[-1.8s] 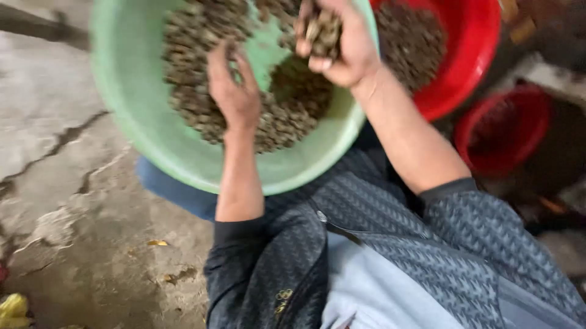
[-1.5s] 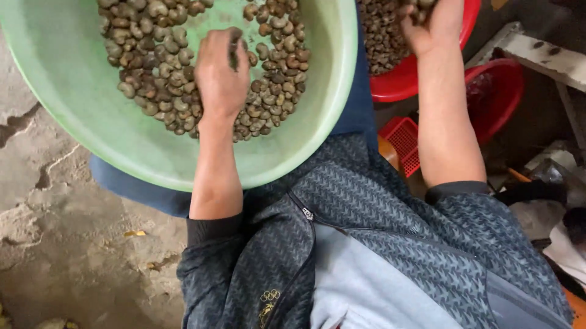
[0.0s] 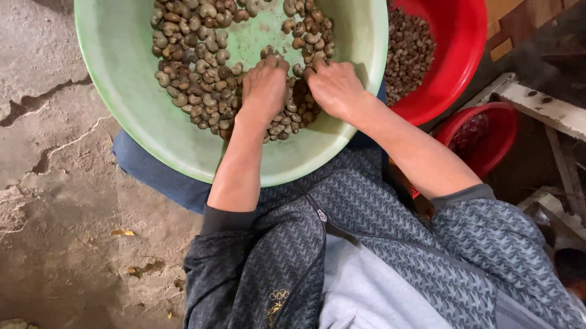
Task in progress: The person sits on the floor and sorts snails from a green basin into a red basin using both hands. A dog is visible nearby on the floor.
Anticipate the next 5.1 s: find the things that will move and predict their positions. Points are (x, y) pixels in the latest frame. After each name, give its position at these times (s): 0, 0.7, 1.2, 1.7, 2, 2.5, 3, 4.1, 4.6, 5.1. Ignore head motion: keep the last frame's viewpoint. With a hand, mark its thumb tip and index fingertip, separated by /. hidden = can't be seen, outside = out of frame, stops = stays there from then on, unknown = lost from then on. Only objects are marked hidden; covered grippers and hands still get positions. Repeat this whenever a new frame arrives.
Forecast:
left hand: (275, 82)/(280, 70) (265, 47)/(273, 34) (273, 68)/(259, 54) (270, 63)/(258, 55) (250, 39)/(258, 40) (267, 52)/(261, 42) (271, 37)/(268, 41) (285, 76)/(281, 63) (263, 37)/(274, 42) (291, 65)/(290, 50)
right hand: (319, 82)/(321, 78) (308, 69)/(308, 71) (305, 23)/(306, 18) (299, 32)/(298, 15) (285, 15)/(292, 16) (302, 3)/(301, 6) (311, 40)/(311, 18) (322, 36)/(323, 17) outside (315, 25)/(311, 17)

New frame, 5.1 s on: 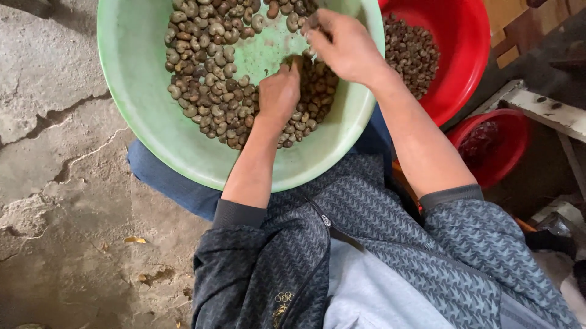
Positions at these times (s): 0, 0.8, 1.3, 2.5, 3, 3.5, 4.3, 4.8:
handful of brown cashew-like shells: hidden hidden (329, 26) hidden hidden (294, 24) (287, 36) (282, 42)
handful of brown cashew-like shells: hidden hidden hidden hidden hidden hidden (231, 51) (216, 56)
left hand: (293, 74)/(291, 60) (290, 71)/(286, 58) (290, 74)/(287, 57) (214, 37)/(227, 34) (232, 49)/(224, 29) (243, 52)/(238, 37) (221, 28)/(232, 27) (193, 27)/(213, 28)
right hand: (311, 35)/(307, 28) (308, 55)/(311, 49) outside/(317, 8) (248, 6)/(250, 2) (262, 39)/(258, 8) outside/(281, 11) (280, 77)/(287, 58) (273, 12)/(272, 30)

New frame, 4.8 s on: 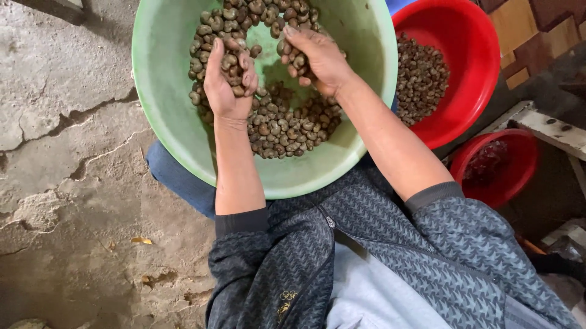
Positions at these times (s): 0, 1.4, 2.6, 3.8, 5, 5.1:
handful of brown cashew-like shells: (296, 58) (452, 78) hidden hidden hidden hidden
left hand: (215, 44)/(233, 45) (321, 112)/(320, 83) (284, 103)/(285, 100) (266, 67)/(266, 57) (294, 96)/(290, 79) (289, 99)/(288, 80)
right hand: (289, 31)/(286, 47) (474, 59)/(455, 63) (310, 90)/(304, 76) (298, 84)/(289, 80) (322, 54)/(322, 65) (314, 69)/(320, 74)

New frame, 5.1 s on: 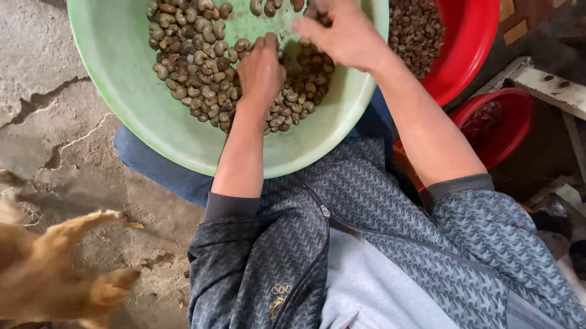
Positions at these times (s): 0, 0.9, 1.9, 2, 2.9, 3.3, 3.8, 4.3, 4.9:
handful of brown cashew-like shells: hidden hidden hidden hidden hidden hidden (333, 48) (318, 48) (339, 25)
left hand: (273, 66)/(271, 43) (287, 82)/(278, 76) (278, 45)/(279, 46) (282, 64)/(276, 64) (279, 55)/(279, 47) (290, 71)/(286, 72) (310, 87)/(293, 98) (306, 83)/(294, 93) (275, 48)/(273, 40)
right hand: (299, 26)/(306, 33) (311, 47)/(310, 34) (313, 61)/(311, 52) (317, 64)/(312, 57) (314, 58)/(319, 54) (319, 70)/(326, 66) (308, 25)/(310, 35) (295, 36)/(299, 38) (321, 15)/(320, 24)

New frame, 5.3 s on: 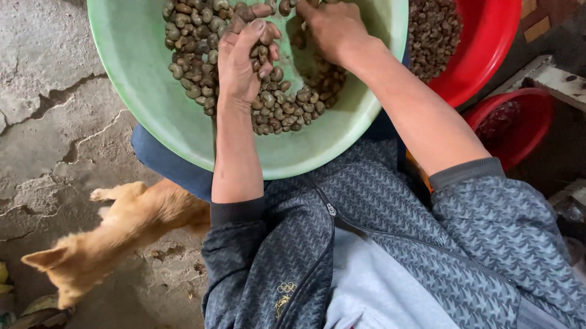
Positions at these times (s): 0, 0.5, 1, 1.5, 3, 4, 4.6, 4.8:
handful of brown cashew-like shells: (335, 21) (323, 31) hidden hidden hidden (354, 44) (432, 68) (430, 71)
handful of brown cashew-like shells: (260, 49) (252, 46) (245, 43) (237, 39) hidden hidden hidden hidden
left hand: (258, 25)/(263, 13) (279, 52)/(278, 30) (294, 61)/(285, 39) (236, 21)/(243, 5) (222, 7)/outside (233, 42)/(187, 22) (195, 51)/(185, 38) (194, 61)/(183, 48)
right hand: (318, 27)/(305, 8) (296, 9)/(301, 24) (323, 24)/(323, 17) (325, 40)/(325, 24) outside outside/(339, 16) (447, 44)/(436, 46) (444, 53)/(436, 57)

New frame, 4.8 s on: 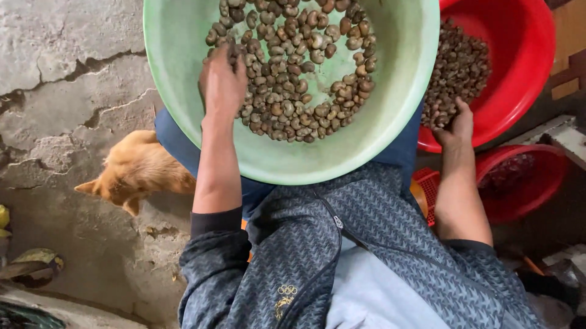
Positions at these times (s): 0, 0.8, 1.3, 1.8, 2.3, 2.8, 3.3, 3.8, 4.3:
handful of brown cashew-like shells: hidden hidden hidden (309, 30) hidden hidden hidden (310, 6) hidden
left hand: (239, 61)/(232, 48) (233, 35)/(235, 21) (224, 32)/(230, 35) (242, 49)/(238, 52) (253, 66)/(246, 55) (252, 68)/(245, 64) (243, 33)/(246, 39) (255, 34)/(237, 15) (267, 53)/(256, 26)
right hand: (459, 99)/(452, 102) (446, 33)/(462, 4) (262, 49)/(248, 31) (307, 18)/(301, 7) (306, 28)/(304, 12) (288, 50)/(284, 34) (288, 14)/outside outside (291, 19)/outside

